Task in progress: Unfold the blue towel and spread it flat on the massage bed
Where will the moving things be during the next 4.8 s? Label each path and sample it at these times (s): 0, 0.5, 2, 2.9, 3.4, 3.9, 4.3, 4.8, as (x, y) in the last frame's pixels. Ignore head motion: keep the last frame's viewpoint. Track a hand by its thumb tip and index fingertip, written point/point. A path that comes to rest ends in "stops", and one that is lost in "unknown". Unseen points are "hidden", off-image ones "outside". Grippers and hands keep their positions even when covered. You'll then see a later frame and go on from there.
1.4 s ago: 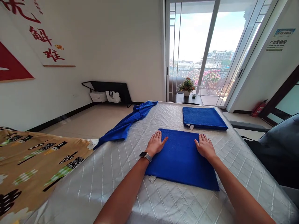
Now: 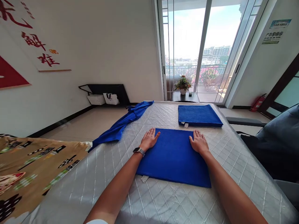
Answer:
left hand: (159, 134)/(155, 129) (157, 134)/(153, 129) (161, 138)/(156, 133) (170, 137)/(165, 131) (187, 137)/(184, 131) (164, 134)/(159, 129) (164, 133)/(158, 129) (196, 154)/(194, 143)

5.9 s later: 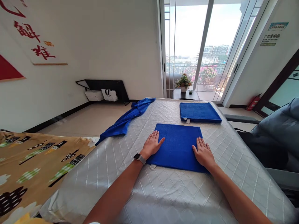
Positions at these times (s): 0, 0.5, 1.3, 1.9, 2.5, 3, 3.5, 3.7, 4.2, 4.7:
folded blue towel: (178, 145) (178, 145) (178, 145) (178, 145) (178, 145) (178, 145) (177, 146) (176, 141) (182, 142) (205, 153)
left hand: (164, 139)/(158, 132) (198, 153)/(195, 142) (163, 147)/(157, 138) (188, 164)/(186, 148) (160, 162)/(159, 148) (148, 166)/(151, 163) (150, 166)/(150, 163) (150, 162)/(150, 162) (141, 147)/(147, 141) (164, 116)/(168, 116)
right hand: (193, 147)/(197, 139) (194, 147)/(197, 139) (194, 151)/(198, 142) (193, 156)/(197, 146) (194, 157)/(197, 147) (204, 173)/(201, 171) (207, 165)/(205, 166) (207, 155)/(205, 154) (227, 150)/(219, 142) unknown

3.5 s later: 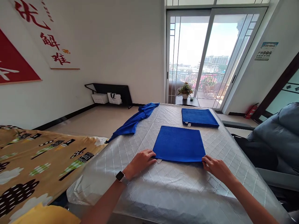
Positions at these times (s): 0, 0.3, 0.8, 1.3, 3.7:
folded blue towel: (180, 143) (179, 140) (184, 139) (200, 150) (199, 114)
long blue towel: (136, 119) (136, 119) (136, 119) (136, 119) (152, 125)
left hand: (157, 159)/(157, 157) (157, 156)/(157, 157) (153, 140)/(158, 136) (172, 117)/(174, 117) (161, 149)/(161, 151)
right hand: (205, 160)/(203, 162) (205, 151)/(203, 151) (219, 145)/(214, 139) unknown

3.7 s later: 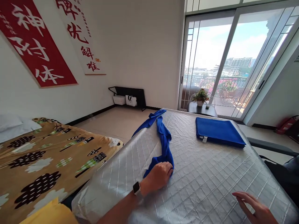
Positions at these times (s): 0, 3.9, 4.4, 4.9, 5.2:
long blue towel: (163, 136) (199, 152) (195, 166) (195, 174) (194, 174)
left hand: (171, 170)/(171, 171) (142, 150)/(146, 147) (139, 172)/(141, 169) (144, 162)/(147, 155) (166, 144)/(165, 139)

